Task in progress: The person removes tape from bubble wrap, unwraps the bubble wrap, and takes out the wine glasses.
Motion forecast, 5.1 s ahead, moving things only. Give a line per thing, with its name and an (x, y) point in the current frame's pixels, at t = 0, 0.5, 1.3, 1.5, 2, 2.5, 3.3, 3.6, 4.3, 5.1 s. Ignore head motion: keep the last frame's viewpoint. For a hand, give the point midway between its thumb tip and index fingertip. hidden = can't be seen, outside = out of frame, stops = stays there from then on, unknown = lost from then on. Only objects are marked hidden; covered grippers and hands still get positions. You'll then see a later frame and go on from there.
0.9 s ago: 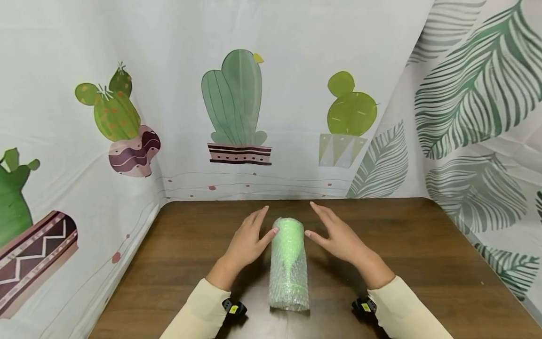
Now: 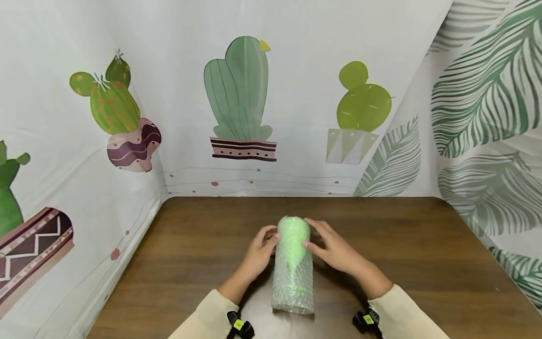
green wine glass in bubble wrap: (293, 265) (306, 266) (297, 264) (290, 264) (291, 264) (292, 265) stops

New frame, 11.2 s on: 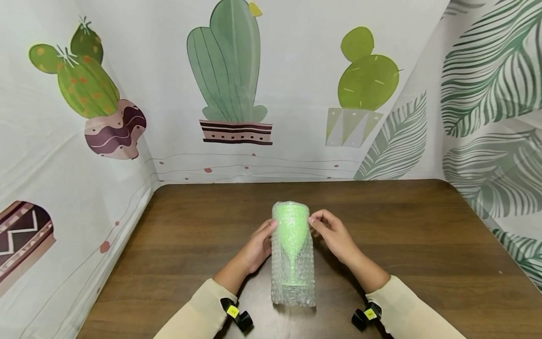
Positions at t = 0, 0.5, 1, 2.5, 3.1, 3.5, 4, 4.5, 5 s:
green wine glass in bubble wrap: (293, 253) (291, 254) (290, 253) (285, 255) stops

